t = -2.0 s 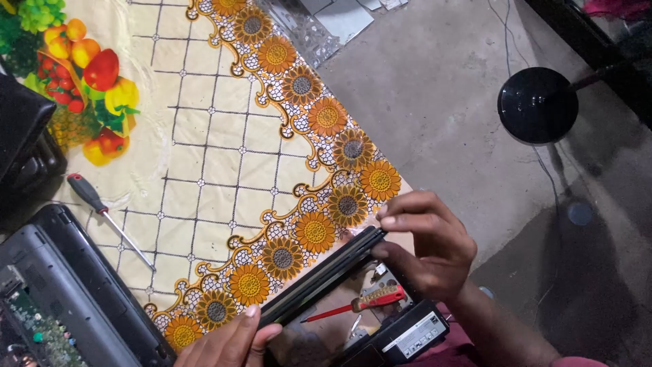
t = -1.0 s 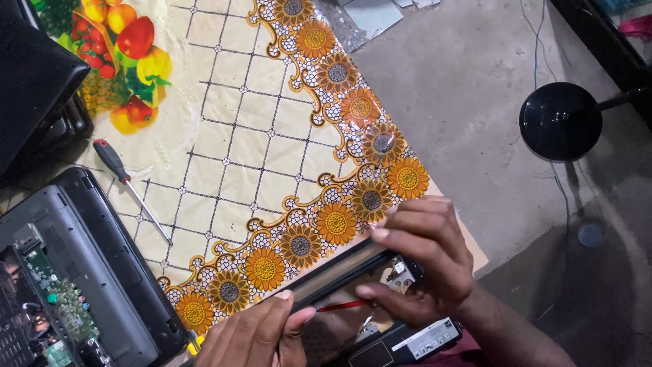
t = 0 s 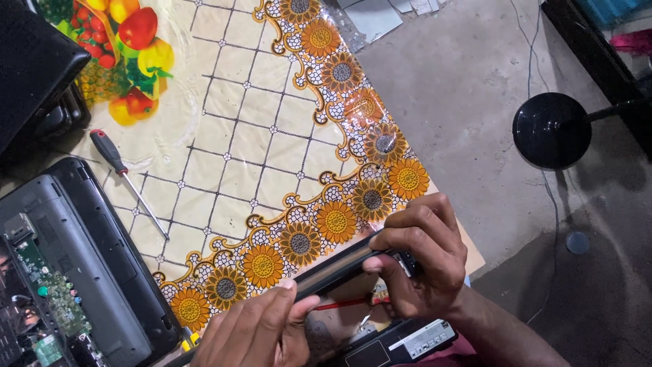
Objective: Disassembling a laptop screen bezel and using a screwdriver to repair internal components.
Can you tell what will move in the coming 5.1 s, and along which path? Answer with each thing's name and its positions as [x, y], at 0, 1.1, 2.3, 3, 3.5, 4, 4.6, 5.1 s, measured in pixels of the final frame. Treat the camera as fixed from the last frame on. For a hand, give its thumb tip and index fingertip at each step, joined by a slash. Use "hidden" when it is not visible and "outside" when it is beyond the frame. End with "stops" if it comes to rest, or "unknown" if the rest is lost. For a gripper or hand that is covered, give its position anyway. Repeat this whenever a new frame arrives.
black Acer laptop with keyboard removed: [336, 282] [340, 294] [331, 309] [318, 324] [283, 344] [255, 360] [259, 353] [258, 359]
left hand: [289, 307]/[291, 284] [308, 291]/[294, 284] [308, 296]/[299, 285] [260, 320]/[215, 307] [187, 349]/[180, 327] [183, 352]/[181, 333] [203, 333]/[188, 327] [191, 344]/[187, 332]
right hand: [368, 258]/[375, 244] [356, 279]/[365, 244] [367, 261]/[367, 253] [345, 276]/[359, 252] [260, 329]/[256, 308] [254, 321]/[263, 306] [244, 325]/[243, 311] [249, 319]/[237, 310]

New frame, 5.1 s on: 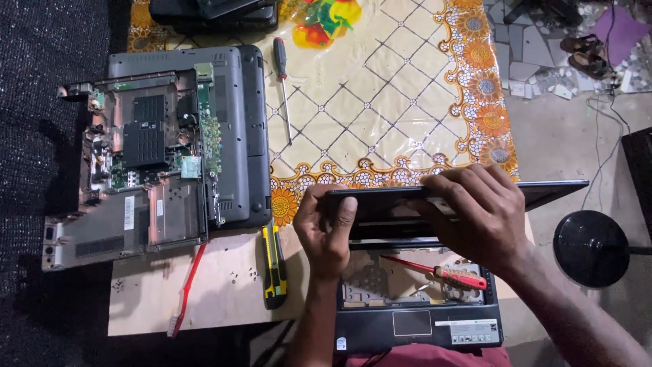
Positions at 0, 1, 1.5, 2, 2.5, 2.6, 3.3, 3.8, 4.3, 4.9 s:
black Acer laptop with keyboard removed: [407, 232] [390, 238] [405, 236] [402, 237] [405, 237] [402, 237] [404, 238] [422, 238] [409, 239] [421, 237]
left hand: [349, 201]/[345, 193] [328, 239]/[329, 230] [331, 243]/[322, 227] [332, 233]/[327, 223] [331, 239]/[323, 223] [332, 242]/[319, 219] [326, 246]/[315, 227] [332, 241]/[325, 238] [336, 237]/[331, 223] [356, 243]/[343, 229]
right hand: [416, 198]/[422, 182] [560, 230]/[555, 214] [518, 229]/[535, 226] [505, 231]/[522, 213] [513, 231]/[528, 219] [503, 231]/[518, 218] [494, 240]/[508, 225] [518, 233]/[536, 228] [492, 238]/[506, 222] [491, 233]/[503, 220]

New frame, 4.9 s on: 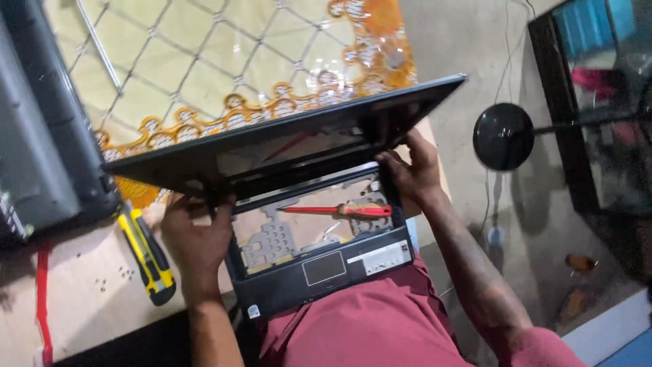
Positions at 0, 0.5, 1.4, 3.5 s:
black Acer laptop with keyboard removed: [306, 178] [325, 174] [308, 185] [401, 160]
left hand: [232, 203]/[209, 193] [271, 176]/[193, 169] [130, 202]/[142, 192] [366, 161]/[350, 148]
right hand: [381, 155]/[389, 139] [365, 151]/[388, 137] [400, 151]/[406, 128] [429, 139]/[427, 131]

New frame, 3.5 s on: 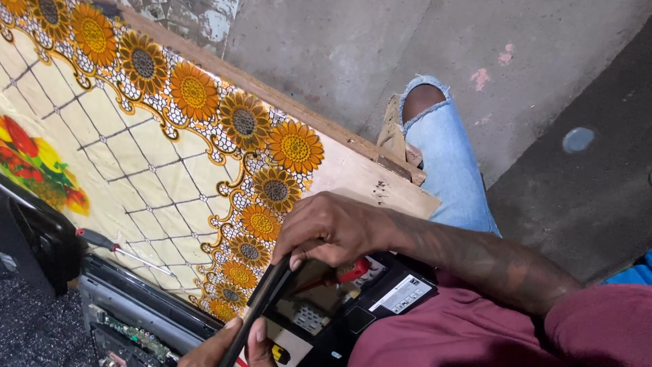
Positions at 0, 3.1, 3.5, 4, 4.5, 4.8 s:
black Acer laptop with keyboard removed: [285, 291] [279, 286] [282, 307] [274, 307] [283, 289] [290, 278]
right hand: [288, 259]/[275, 261] [278, 306]/[281, 287] [274, 294]/[264, 296] [279, 285]/[273, 291] [300, 271]/[267, 267] [302, 253]/[285, 254]

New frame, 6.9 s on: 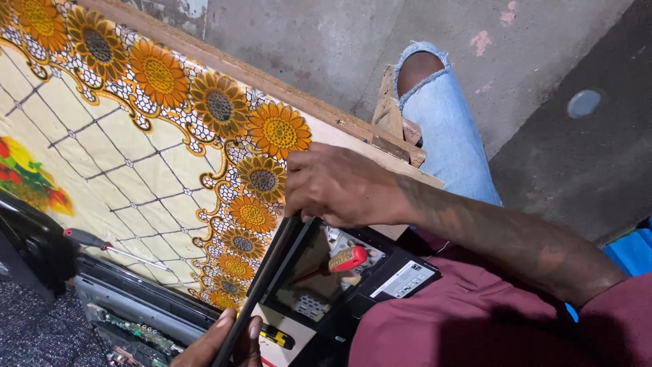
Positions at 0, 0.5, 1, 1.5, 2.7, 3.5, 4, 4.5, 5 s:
black Acer laptop with keyboard removed: [287, 260] [288, 261] [289, 275] [287, 273] [278, 271] [270, 283] [276, 279] [275, 280] [271, 287]
left hand: [249, 317]/[224, 313] [253, 314]/[226, 318] [226, 328]/[214, 330] [151, 257]/[140, 286] [167, 143]/[146, 138] [185, 184]/[150, 178] [183, 185]/[138, 188] [182, 186]/[136, 191] unknown
right hand: [297, 207]/[302, 215] [307, 217]/[306, 216] [338, 234]/[326, 218] [343, 236]/[330, 224] [344, 233]/[328, 227] [318, 248]/[308, 223] [284, 220]/[289, 201] [283, 219]/[292, 205] [273, 246]/[257, 193]

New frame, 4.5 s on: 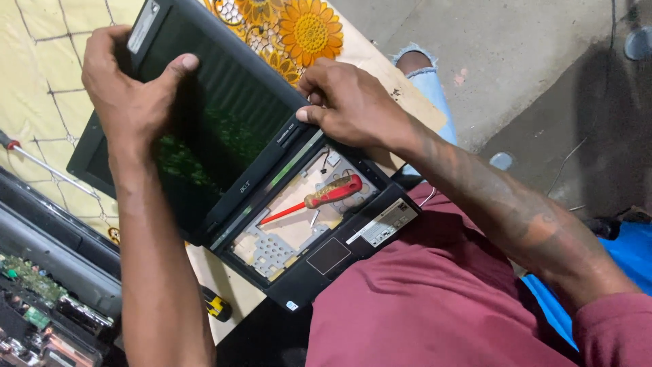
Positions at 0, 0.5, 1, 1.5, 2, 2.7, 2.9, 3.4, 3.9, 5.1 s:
black Acer laptop with keyboard removed: [262, 192] [253, 200] [246, 204] [251, 195] [255, 194] [244, 200] [241, 198] [241, 197] [243, 200] [251, 202]
right hand: [296, 118]/[310, 104] [270, 153]/[281, 79] [264, 162]/[262, 82] [266, 155]/[259, 101] [271, 149]/[268, 107] [260, 164]/[265, 68] [258, 165]/[261, 68] [256, 167]/[258, 72] [252, 173]/[252, 86] [292, 140]/[277, 74]

